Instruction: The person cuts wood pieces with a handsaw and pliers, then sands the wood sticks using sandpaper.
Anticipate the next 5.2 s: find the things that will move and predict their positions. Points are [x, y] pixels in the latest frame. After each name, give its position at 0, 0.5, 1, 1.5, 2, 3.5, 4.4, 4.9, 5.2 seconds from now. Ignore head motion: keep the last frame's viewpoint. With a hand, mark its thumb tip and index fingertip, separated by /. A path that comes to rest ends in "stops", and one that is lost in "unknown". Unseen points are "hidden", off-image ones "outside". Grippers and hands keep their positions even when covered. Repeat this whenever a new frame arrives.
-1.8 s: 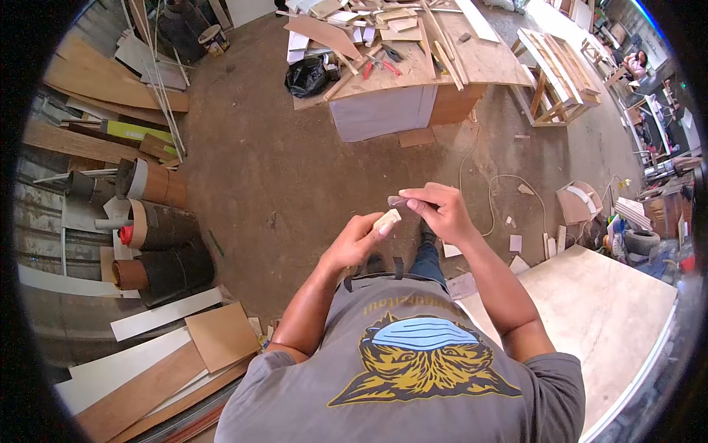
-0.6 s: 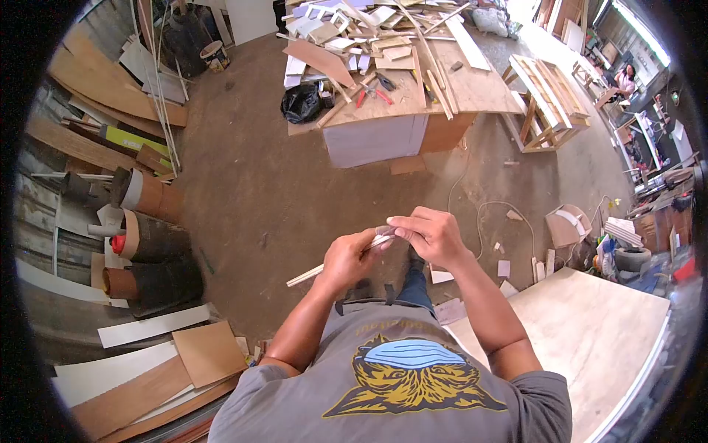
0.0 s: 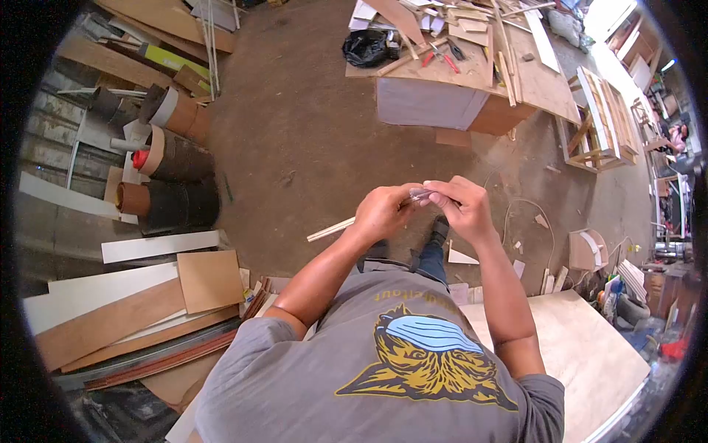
short light wooden stick: [354, 223] [398, 198] [405, 220] [424, 207] [416, 206] [430, 189] [408, 201] [400, 171] [426, 177]
folded brown sandpaper: [420, 194] [431, 179] [447, 184] [448, 185] [452, 181] [458, 177] [456, 177] [462, 190] [499, 173]
left hand: [424, 203]/[424, 189] [414, 201]/[414, 194] [418, 186]/[419, 206] [427, 195]/[420, 216] [431, 195]/[432, 199] [428, 175]/[433, 201] [390, 144]/[418, 170] [315, 128]/[351, 129] [373, 136]/[349, 136]
right hand: [432, 195]/[429, 183] [439, 183]/[438, 172] [454, 191]/[450, 179] [453, 191]/[452, 184] [461, 188]/[460, 176] [465, 187]/[466, 169] [459, 186]/[459, 179] [465, 198]/[463, 202] [496, 178]/[495, 178]

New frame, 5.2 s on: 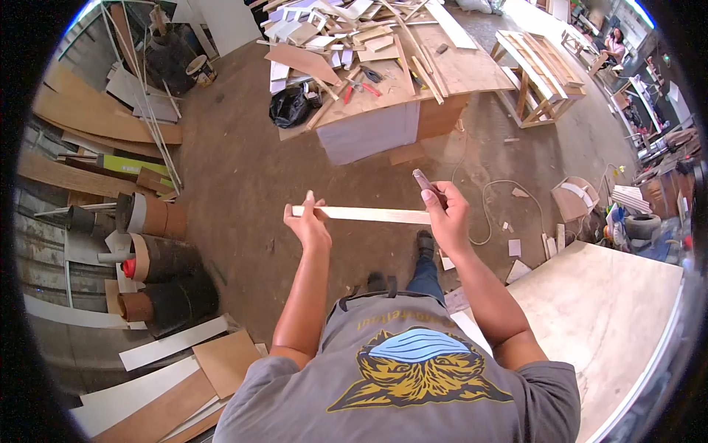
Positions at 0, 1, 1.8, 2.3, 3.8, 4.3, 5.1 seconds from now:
short light wooden stick: [365, 215] [370, 223] [375, 205] [385, 208] [497, 114] [479, 68] [425, 69]
folded brown sandpaper: [426, 185] [386, 189] [394, 187] [396, 192] [517, 108] [501, 50] [434, 71]
left hand: [309, 195]/[292, 201] [380, 199]/[390, 203] [363, 191]/[382, 206] [370, 196]/[390, 210] [502, 96]/[511, 123] [466, 73]/[464, 88] [428, 67]/[431, 77]
right hand: [423, 191]/[425, 191] [397, 198]/[393, 177] [402, 191]/[400, 177] [403, 197]/[401, 184] [510, 110]/[512, 108] [493, 48]/[495, 53] [434, 73]/[440, 71]

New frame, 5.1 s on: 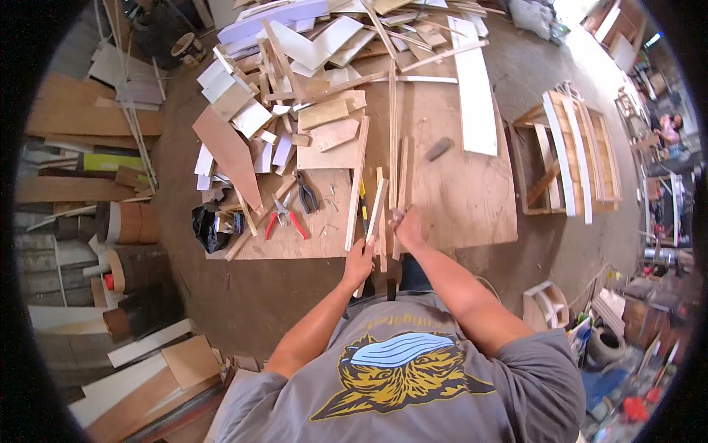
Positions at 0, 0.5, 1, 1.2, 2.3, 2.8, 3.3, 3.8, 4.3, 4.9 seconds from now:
short light wooden stick: [373, 227] [403, 209] [404, 198] stops
longer light wooden stick: [402, 190] [420, 183] [408, 169] [397, 178] [305, 372] [304, 366] [307, 334] [304, 309] [270, 365] [305, 370]
folded brown sandpaper: [396, 216] [432, 204] [439, 209] [435, 222] [266, 388] [289, 373] [374, 322] [415, 271] [336, 344] [294, 367]
left hand: [372, 239]/[373, 251] [410, 212]/[401, 221] [403, 157]/[401, 154] [388, 145]/[402, 140] [268, 378]/[292, 372] [276, 380]/[302, 376] [293, 374]/[286, 365] [237, 378]/[235, 366] [260, 400]/[257, 375] [312, 380]/[307, 370]
right hand: [392, 223]/[407, 214] [428, 216]/[433, 210] [438, 217]/[438, 204] [433, 230]/[434, 216] [279, 392]/[262, 386] [292, 379]/[279, 367] [362, 326]/[359, 315] [409, 272]/[406, 262] [340, 349]/[327, 338] [306, 372]/[298, 362]

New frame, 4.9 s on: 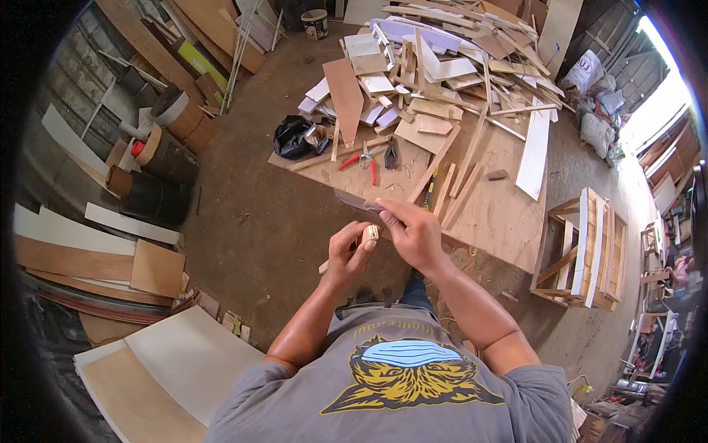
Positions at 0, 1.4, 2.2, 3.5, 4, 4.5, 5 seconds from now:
longer light wooden stick: [352, 248] [364, 145] [357, 142] [281, 182] [297, 210] [386, 242] [422, 263]
folded brown sandpaper: [375, 206] [376, 126] [381, 137] [306, 156] [331, 176] [410, 206] [484, 240]
left hand: [375, 237]/[374, 227] [368, 149]/[366, 140] [360, 143]/[358, 136] [290, 159]/[296, 159] [307, 169]/[316, 170] [398, 180]/[408, 184] [448, 218]/[456, 224]
right hand: [384, 215]/[382, 204] [379, 128]/[376, 123] [382, 141]/[382, 134] [307, 161]/[313, 144] [327, 188]/[332, 166] [416, 224]/[419, 203] [470, 241]/[477, 231]

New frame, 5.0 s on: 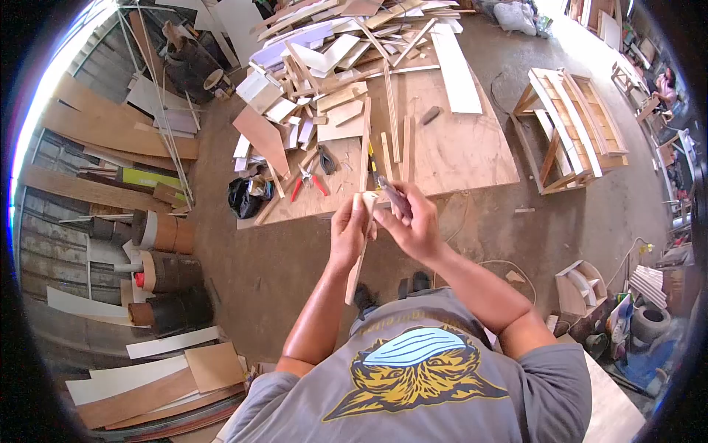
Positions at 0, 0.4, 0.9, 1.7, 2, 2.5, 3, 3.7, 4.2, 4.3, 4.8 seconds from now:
longer light wooden stick: [360, 249] [390, 234] [393, 226] [393, 229] [381, 232] [370, 233] [334, 239] [315, 238] [329, 234] [330, 234] [334, 238]
folded brown sandpaper: [395, 198] [433, 166] [405, 207] [399, 208] [405, 202] [378, 218] [344, 213] [338, 191] [354, 189] [345, 197] [353, 199]
left hand: [357, 197]/[373, 197] [389, 225]/[402, 234] [398, 226]/[400, 222] [397, 228]/[393, 220] [395, 228]/[389, 220] [382, 230]/[379, 220] [344, 235]/[340, 225] [323, 234]/[322, 224] [333, 230]/[335, 225] [333, 231]/[336, 225] [337, 237]/[339, 229]
right hand: [379, 208]/[385, 194] [422, 174]/[419, 176] [424, 212]/[413, 193] [418, 213]/[406, 198] [417, 208]/[408, 194] [398, 218]/[385, 208] [354, 220]/[341, 210] [342, 206]/[331, 193] [359, 198]/[353, 186] [356, 206]/[343, 192] [362, 214]/[351, 200]

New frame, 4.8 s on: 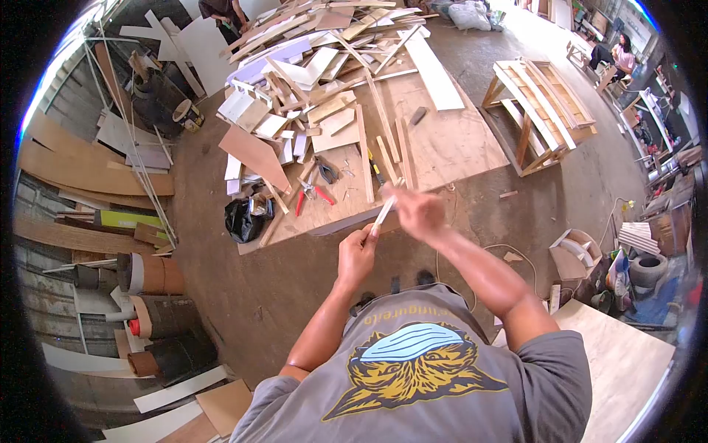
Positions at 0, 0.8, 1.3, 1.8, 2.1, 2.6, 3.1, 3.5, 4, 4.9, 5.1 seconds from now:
longer light wooden stick: [372, 234] [378, 232] [380, 231] [399, 207] [407, 210] [398, 211] [397, 209] [394, 209] [392, 211] [388, 220] [387, 212]
folded brown sandpaper: [387, 192] [405, 179] [393, 192] [436, 159] [437, 162] [390, 222] [397, 210] [396, 204] [388, 203] [393, 190] [395, 179]
left hand: [377, 231]/[374, 225] [381, 231]/[378, 223] [384, 229]/[381, 222] [378, 237]/[377, 228] [382, 236]/[387, 247] [384, 228]/[397, 238] [384, 229]/[393, 246] [381, 225]/[389, 243] stops
right hand: [398, 205]/[386, 193] [404, 195]/[395, 184] [403, 201]/[392, 192] [437, 161]/[435, 150] [437, 164]/[436, 151] [409, 222]/[397, 211] [408, 221]/[396, 207] [407, 211]/[394, 201] [402, 205]/[389, 200] [408, 191]/[393, 186] [401, 188]/[391, 177]

